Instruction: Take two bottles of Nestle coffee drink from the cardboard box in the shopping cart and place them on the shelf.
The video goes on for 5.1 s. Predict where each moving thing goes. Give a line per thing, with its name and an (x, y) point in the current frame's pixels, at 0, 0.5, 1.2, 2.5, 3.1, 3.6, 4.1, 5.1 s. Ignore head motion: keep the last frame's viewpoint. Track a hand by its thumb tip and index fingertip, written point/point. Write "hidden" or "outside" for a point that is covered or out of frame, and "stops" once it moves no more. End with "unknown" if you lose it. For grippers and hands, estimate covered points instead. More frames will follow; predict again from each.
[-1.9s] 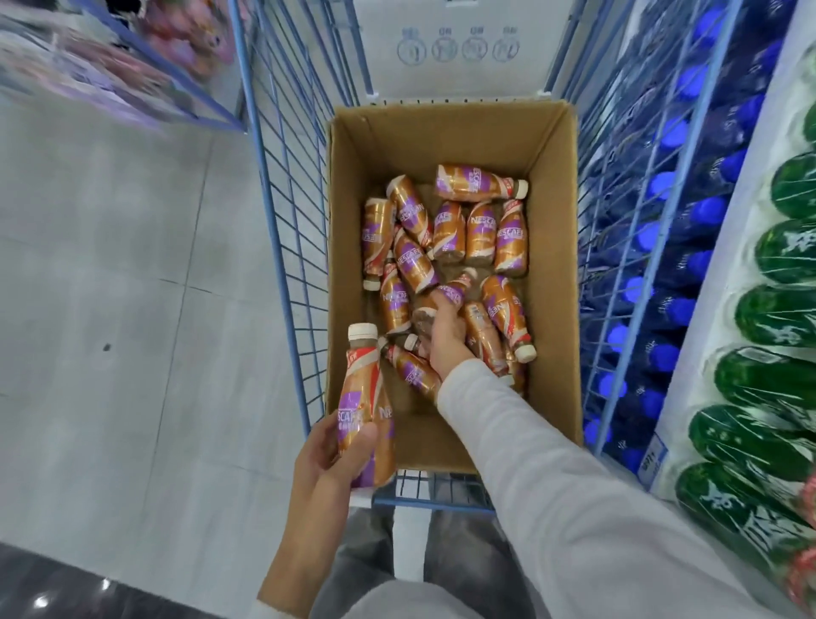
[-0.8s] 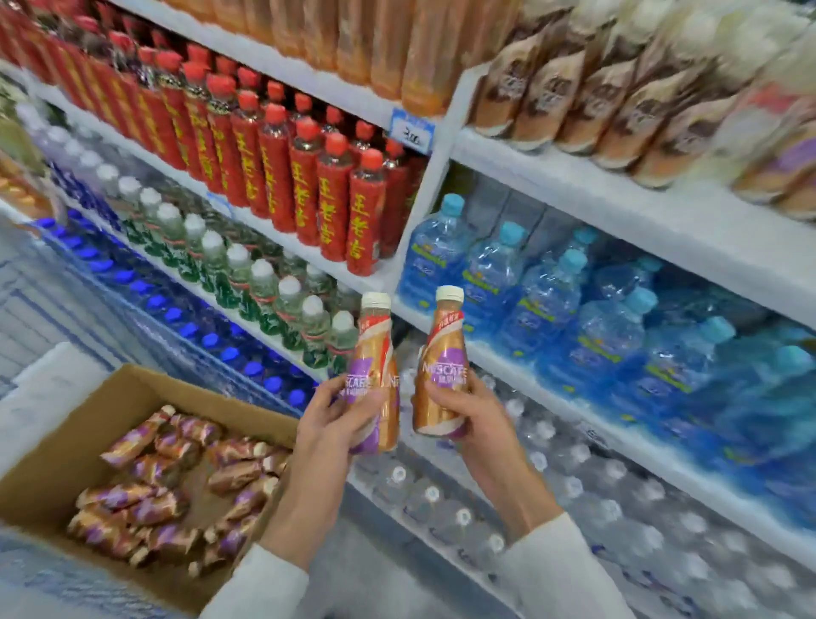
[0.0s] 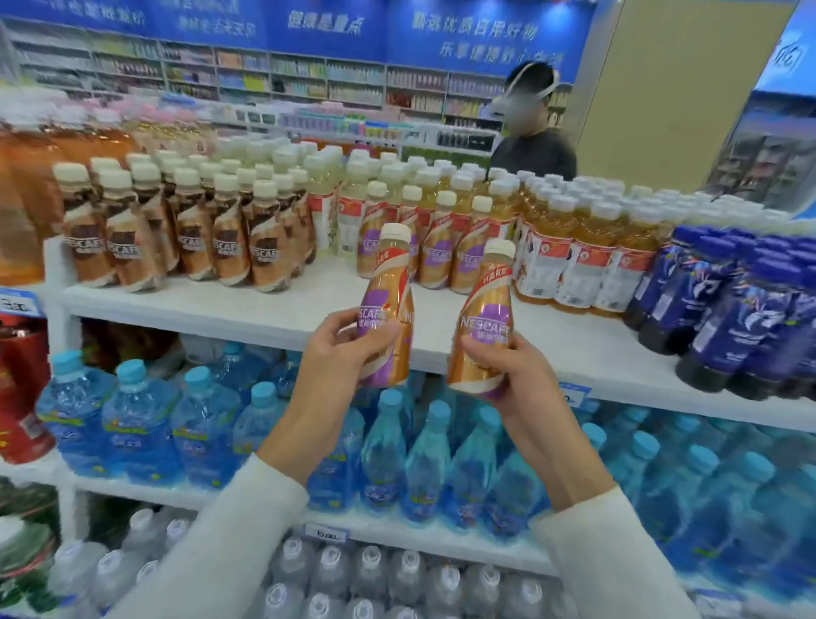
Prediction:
Nescafe bottle with purple label: (386, 306) (432, 275) (436, 279) (447, 274) (362, 252) (360, 251) (361, 248) (363, 243)
Nescafe bottle with purple label: (483, 319) (511, 288) (503, 288) (490, 283) (510, 256) stops
left hand: (406, 324)/(382, 309) (447, 299)/(422, 267) (444, 320)/(421, 284) (463, 311)/(428, 283) (376, 283)/(350, 260) (372, 281)/(346, 258) (373, 277)/(348, 253) (377, 272)/(349, 250)
right hand: (458, 341)/(469, 325) (481, 310)/(512, 285) (480, 321)/(507, 293) (464, 318)/(498, 294) (489, 283)/(518, 262) (490, 277)/(522, 255) stops

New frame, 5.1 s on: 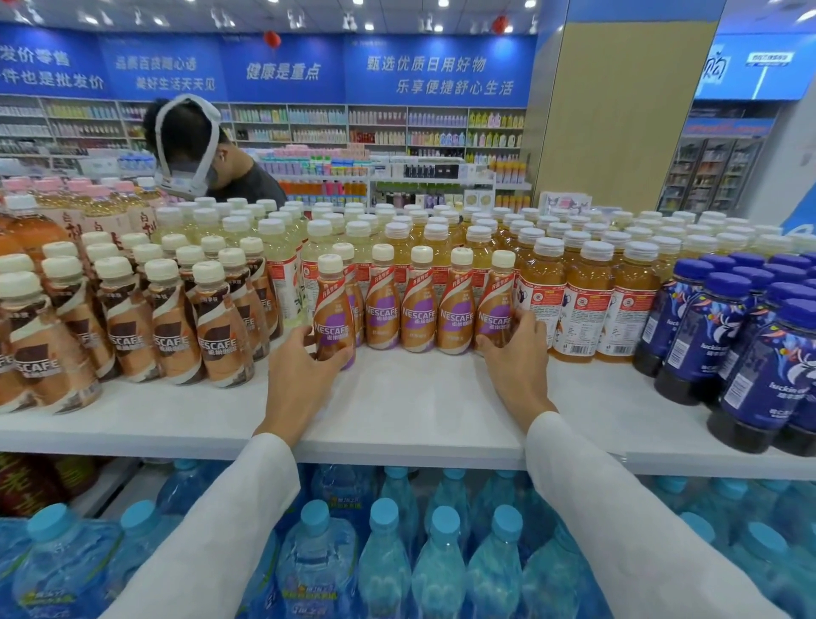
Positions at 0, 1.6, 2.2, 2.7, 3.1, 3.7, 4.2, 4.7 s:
right hand: (479, 333)/(513, 307) outside outside outside outside outside outside unknown

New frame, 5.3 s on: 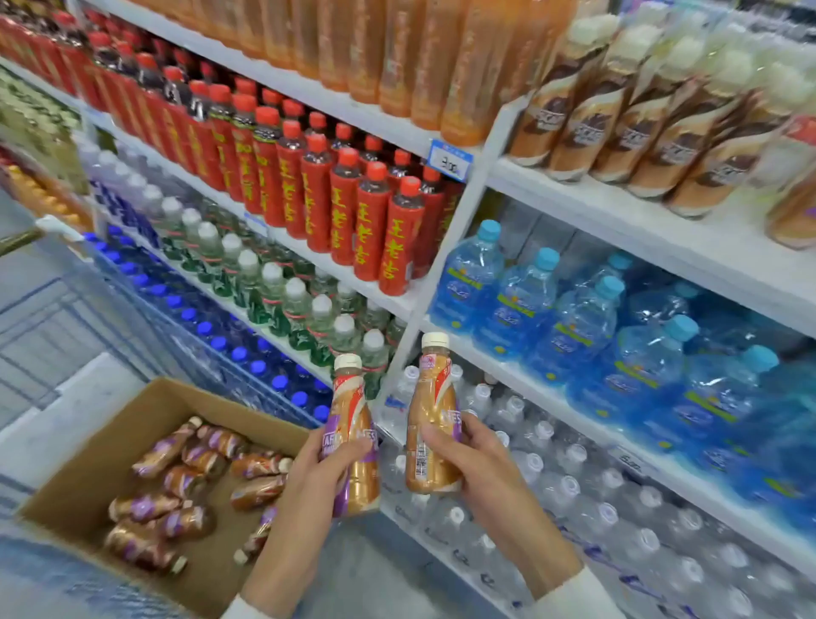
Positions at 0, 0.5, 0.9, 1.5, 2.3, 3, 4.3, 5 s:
Nescafe bottle with purple label: (351, 437) (713, 426) outside outside outside outside outside outside
Nescafe bottle with purple label: (433, 415) outside outside outside outside outside outside outside
left hand: (386, 444)/(374, 424) (771, 456)/(746, 433) outside outside outside outside outside outside
right hand: (428, 435)/(434, 417) outside outside outside outside outside outside outside

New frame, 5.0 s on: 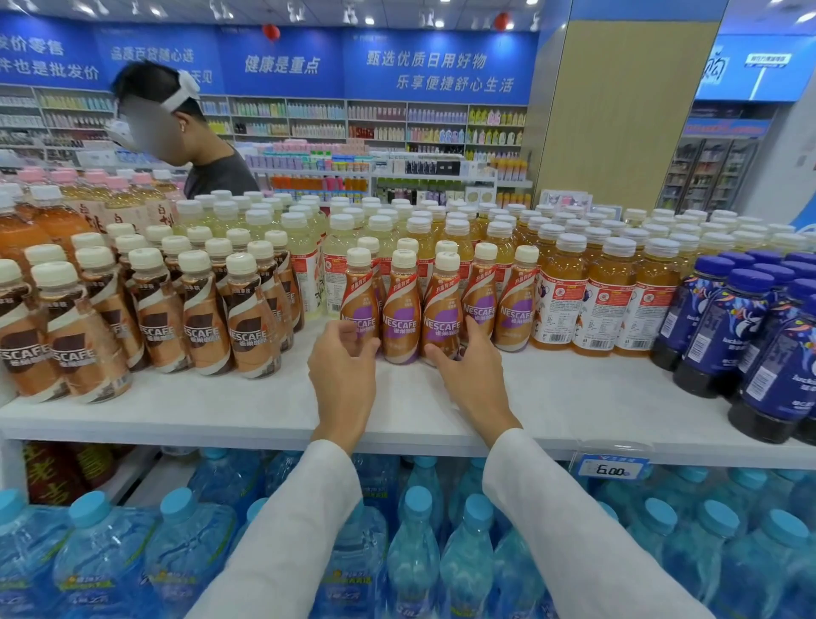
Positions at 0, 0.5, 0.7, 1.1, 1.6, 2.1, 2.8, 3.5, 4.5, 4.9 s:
left hand: (378, 335)/(353, 320) (372, 336)/(349, 316) (370, 336)/(346, 315) (357, 378)/(330, 358) outside outside outside outside outside unknown
right hand: (428, 341)/(462, 313) (429, 342)/(459, 316) (429, 342)/(459, 316) (438, 370)/(460, 343) outside outside outside outside outside outside

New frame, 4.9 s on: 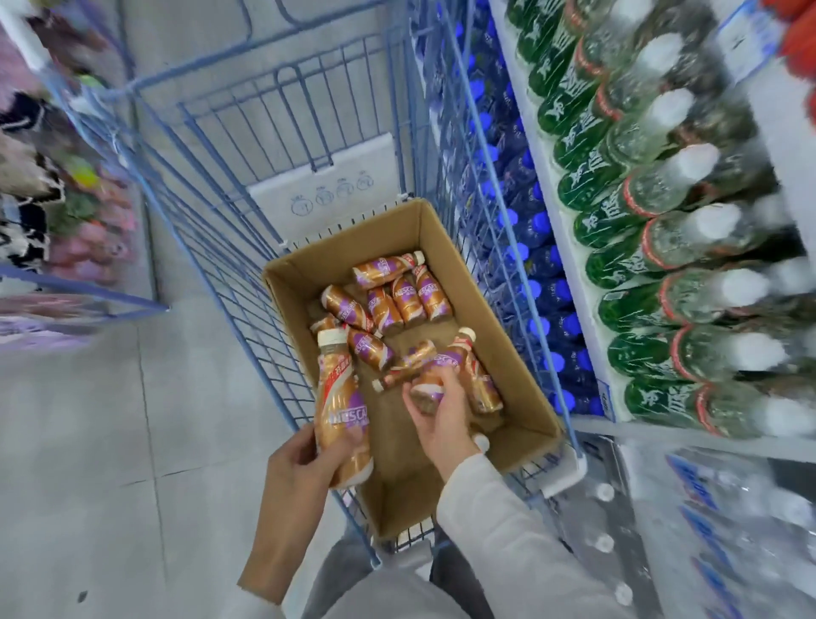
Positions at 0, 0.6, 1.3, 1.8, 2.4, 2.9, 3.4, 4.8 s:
Nescafe bottle with purple label: (342, 408) (606, 582) hidden hidden hidden hidden hidden hidden
Nescafe bottle with purple label: (441, 370) (653, 546) hidden hidden hidden hidden hidden hidden
left hand: (356, 425)/(348, 417) (584, 595)/(593, 579) unknown
right hand: (430, 364)/(430, 363) outside/(627, 532) unknown

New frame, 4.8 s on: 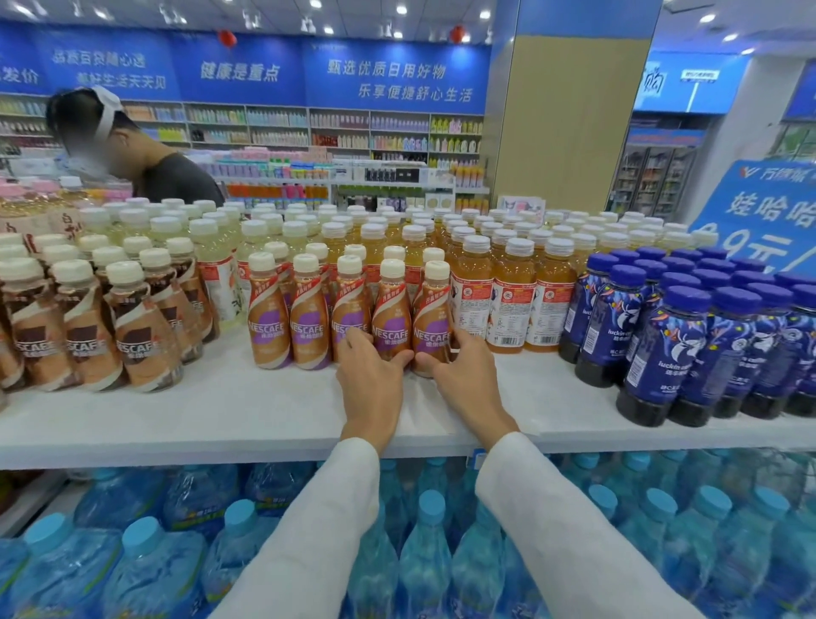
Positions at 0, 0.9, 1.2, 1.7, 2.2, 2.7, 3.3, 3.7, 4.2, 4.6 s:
left hand: (410, 349)/(374, 341) (409, 344)/(373, 331) (392, 370)/(369, 364) outside unknown
right hand: (411, 353)/(437, 328) (412, 348)/(442, 319) (421, 386)/(439, 352) outside outside outside outside outside outside outside

